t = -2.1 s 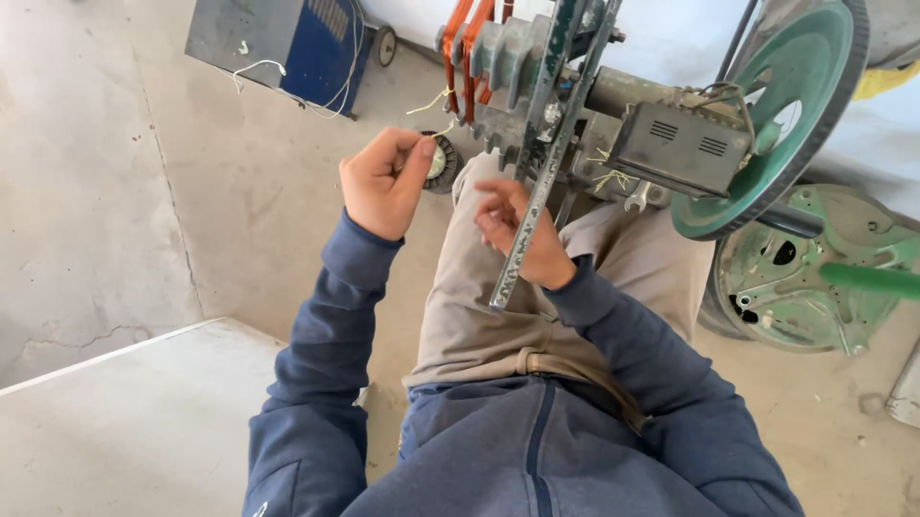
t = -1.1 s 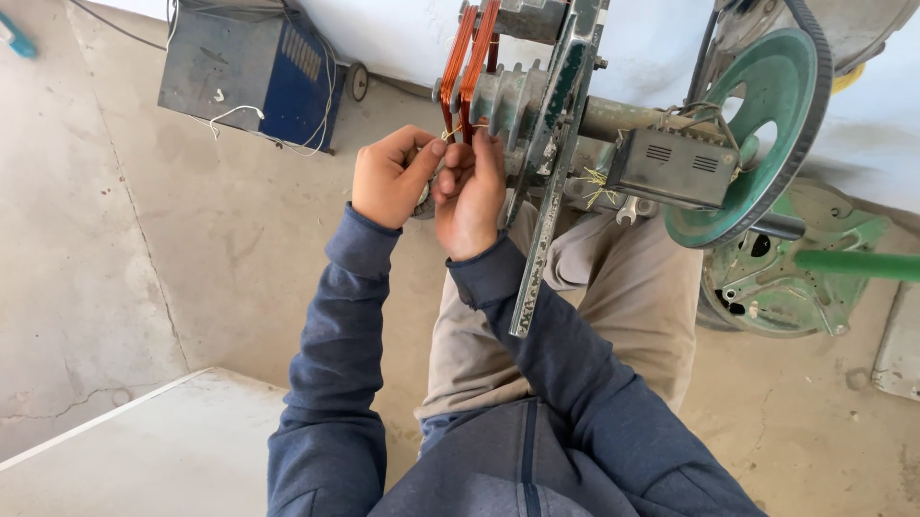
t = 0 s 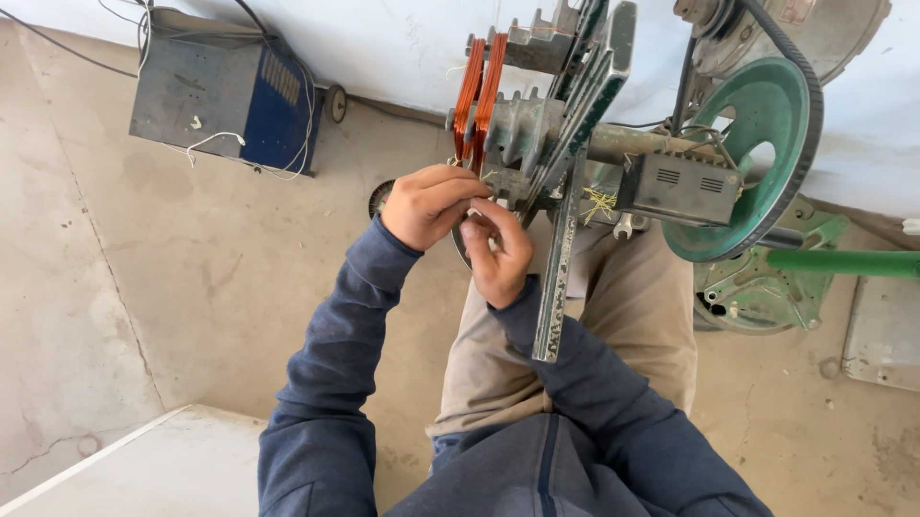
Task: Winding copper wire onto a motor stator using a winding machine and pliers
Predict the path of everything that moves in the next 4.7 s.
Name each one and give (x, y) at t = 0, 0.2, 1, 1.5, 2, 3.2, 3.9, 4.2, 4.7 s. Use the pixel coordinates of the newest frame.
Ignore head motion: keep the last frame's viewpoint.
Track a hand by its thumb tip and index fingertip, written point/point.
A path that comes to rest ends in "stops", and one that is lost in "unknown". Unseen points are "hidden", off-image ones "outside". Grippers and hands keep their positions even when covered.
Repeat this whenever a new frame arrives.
rotating winding form with copper coils: (549, 112) (549, 111) (553, 84) stops
yellow tie wire: (484, 180) (469, 174) (461, 182) (453, 173) (454, 176) (456, 178) (461, 181) (462, 174) (475, 178)
left hand: (476, 190)/(486, 191) (470, 188)/(484, 191) (468, 188)/(467, 179) (464, 188)/(459, 181) (462, 186)/(457, 180) (456, 189)/(452, 190) (460, 191)/(467, 191) (444, 170)/(440, 170) (465, 201)/(469, 203)
right hand: (466, 226)/(478, 200) (465, 389)/(467, 377) (485, 162)/(497, 201) (466, 152)/(490, 189) (481, 151)/(490, 193) (464, 165)/(486, 187) (475, 173)/(493, 189) (505, 176)/(517, 198) (539, 161)/(540, 213)

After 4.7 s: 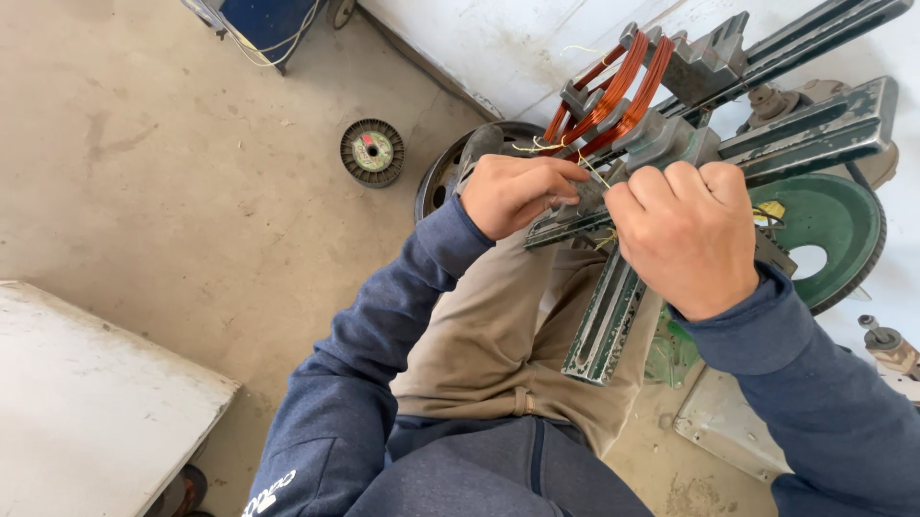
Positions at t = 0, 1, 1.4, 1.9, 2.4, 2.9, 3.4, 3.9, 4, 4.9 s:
black-handled cutting pliers: hidden hidden hidden hidden hidden hidden hidden hidden (755, 257) (697, 404)
rotating winding form with copper coils: (690, 118) (690, 118) (690, 118) (690, 118) (690, 118) (664, 144) (631, 117) (608, 118) (618, 125) (665, 152)
yellow tie wire: (592, 172) (570, 167) (560, 156) (561, 155) (560, 150) (546, 157) (512, 141) (499, 140) (507, 143) (538, 164)
left hand: (568, 191)/(567, 195) (561, 178)/(558, 171) (548, 172)/(544, 175) (553, 185)/(558, 188) (544, 169)/(557, 170) (559, 180)/(549, 138) (527, 159)/(516, 131) (511, 149)/(501, 130) (515, 151)/(508, 145) (528, 172)/(518, 205)
right hand: (671, 185)/(650, 236) (600, 153)/(611, 207) (581, 140)/(596, 186) (577, 164)/(601, 186) (606, 142)/(632, 182) (654, 355)/(655, 349) (695, 283)/(717, 279) (719, 236)/(719, 236) (742, 252)/(750, 249) (693, 410)/(694, 397)

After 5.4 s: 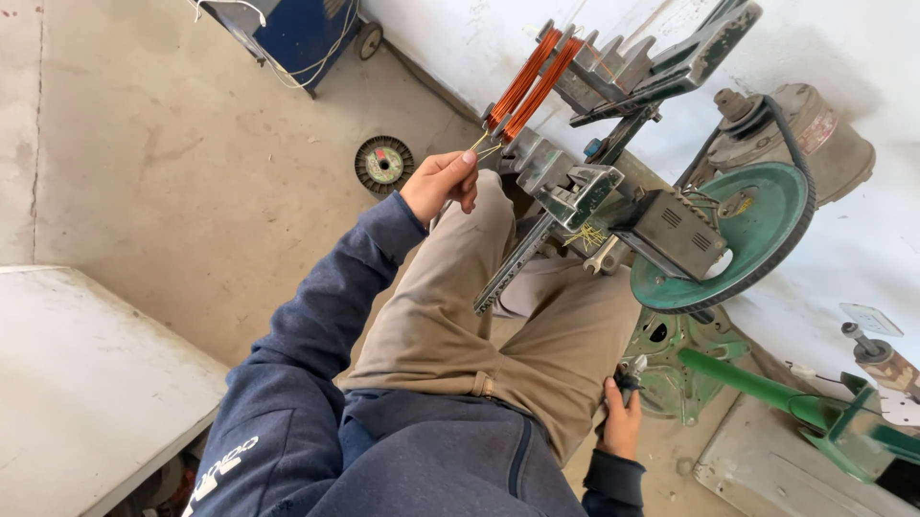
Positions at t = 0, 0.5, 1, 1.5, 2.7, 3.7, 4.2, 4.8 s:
black-handled cutting pliers: (627, 383) (552, 310) (489, 193) (485, 180) (482, 171) (454, 181) (509, 363) (513, 368)
yellow tie wire: (484, 145) (485, 151) (478, 148) (475, 145) (465, 144) (468, 184) hidden hidden
left hand: (471, 151)/(463, 186) (477, 157)/(469, 190) (472, 157)/(460, 193) (469, 157)/(454, 192) (457, 149)/(445, 187) (469, 201)/(452, 231) (551, 306)/(536, 303) (576, 244)/(576, 233)
right hand: (612, 380)/(615, 376) (521, 324)/(534, 295) (457, 207)/(461, 203) (459, 189)/(464, 147) (458, 195)/(456, 143) (444, 206)/(437, 175) (534, 378)/(522, 347) (537, 381)/(528, 354)

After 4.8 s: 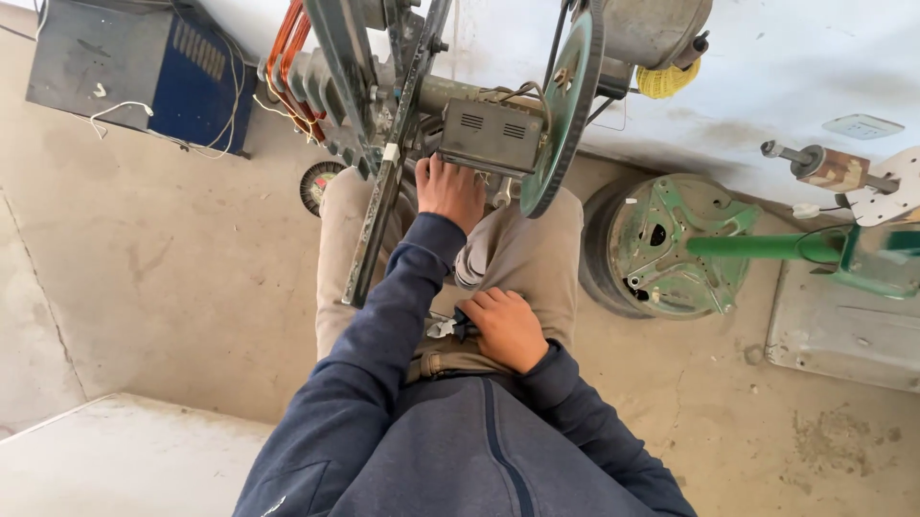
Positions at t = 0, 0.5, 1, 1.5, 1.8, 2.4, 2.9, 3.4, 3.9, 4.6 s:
black-handled cutting pliers: (456, 327) (451, 322) (445, 322) (440, 316) (440, 316) (436, 313) (444, 295) (355, 189) (337, 177) (338, 164)
rotating winding form with copper coils: (359, 86) (359, 86) (359, 86) (377, 65) (374, 61) (374, 61) (376, 61) (361, 64) stops
yellow tie wire: (287, 118) (287, 118) (287, 118) (305, 123) (306, 130) (308, 131) (311, 130) (298, 127) stops
left hand: (476, 184)/(467, 174) (466, 216)/(468, 195) (299, 169)/(289, 143) (327, 143)/(318, 138) (310, 169)/(293, 141) (307, 140)/(310, 147) (335, 143)/(300, 99) (294, 137)/(307, 145) stops
right hand: (484, 331)/(464, 308) (478, 330)/(460, 306) (471, 324)/(448, 303) (466, 322)/(438, 298) (465, 319)/(438, 297) (460, 320)/(433, 297) (451, 305)/(436, 281) (350, 218)/(340, 207) (325, 199)/(321, 183) (329, 193)/(318, 176)

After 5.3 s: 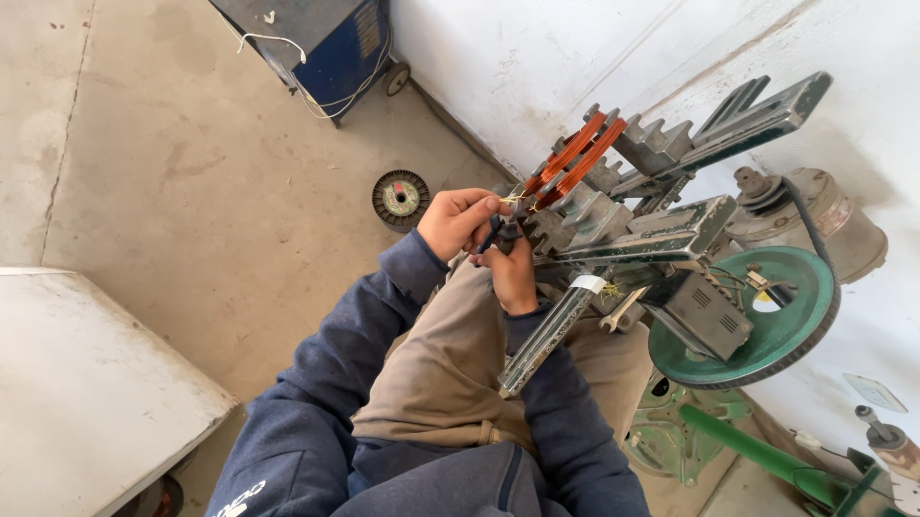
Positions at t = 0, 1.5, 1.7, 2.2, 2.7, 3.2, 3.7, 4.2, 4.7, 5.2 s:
black-handled cutting pliers: (506, 230) (700, 430) (758, 367) hidden hidden hidden hidden hidden hidden hidden
rotating winding form with copper coils: (632, 198) (632, 198) (632, 198) (625, 218) (612, 222) (634, 215) stops
yellow tie wire: (515, 198) (610, 300) hidden hidden hidden hidden hidden hidden hidden hidden
left hand: (494, 202)/(508, 209) (594, 299)/(609, 290) (570, 321)/(574, 312) (562, 302)/(550, 264) (538, 281)/(533, 274) (521, 307)/(526, 284) (506, 313)/(506, 313) (526, 327)/(515, 327) (528, 348)/(527, 331) (553, 353)/(581, 314)
right hand: (484, 254)/(482, 224) (674, 432)/(688, 400) (732, 356)/(764, 339) (724, 309)/(742, 300) (589, 379)/(579, 373) (552, 319)/(537, 318) (484, 457)/(481, 447) (506, 403)/(500, 393) (532, 449)/(529, 433) (490, 349)/(486, 339)

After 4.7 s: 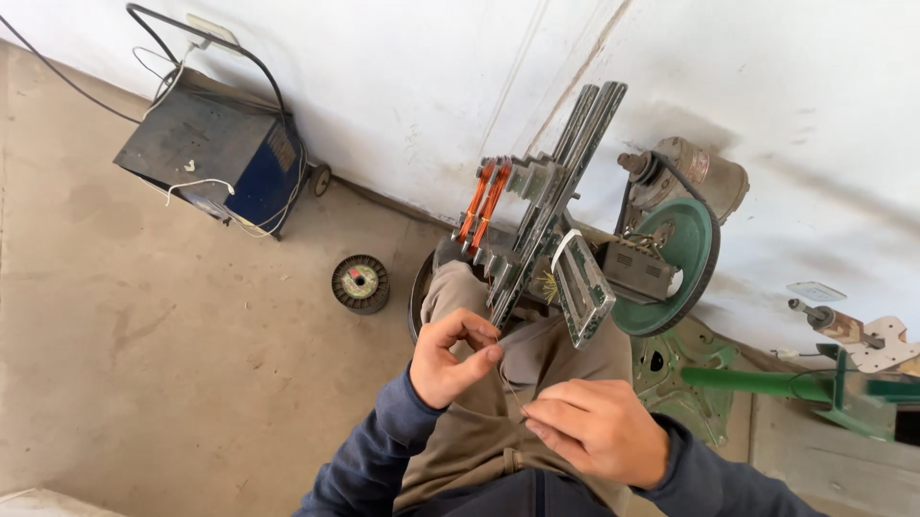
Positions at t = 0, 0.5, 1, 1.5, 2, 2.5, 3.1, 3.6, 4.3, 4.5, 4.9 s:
rotating winding form with copper coils: (535, 223) (535, 223) (535, 223) (533, 182) (538, 182) (540, 195) (521, 236) (515, 241) (518, 237) stops
left hand: (500, 348)/(495, 337) (512, 335)/(524, 299) (452, 234)/(470, 227) (477, 235)/(490, 227) (490, 234)/(494, 226) (490, 217)/(500, 207) (491, 216)/(469, 184) (482, 222)/(480, 217) (494, 224)/(492, 221) stops
right hand: (532, 426)/(526, 416) (459, 346)/(454, 341) (481, 263)/(475, 275) (492, 285)/(477, 277) (483, 255)/(476, 252) (508, 251)/(478, 236) (503, 216)/(499, 201) (516, 226)/(494, 218) (538, 238)/(505, 210) (538, 243)/(499, 211) (546, 259)/(491, 215)

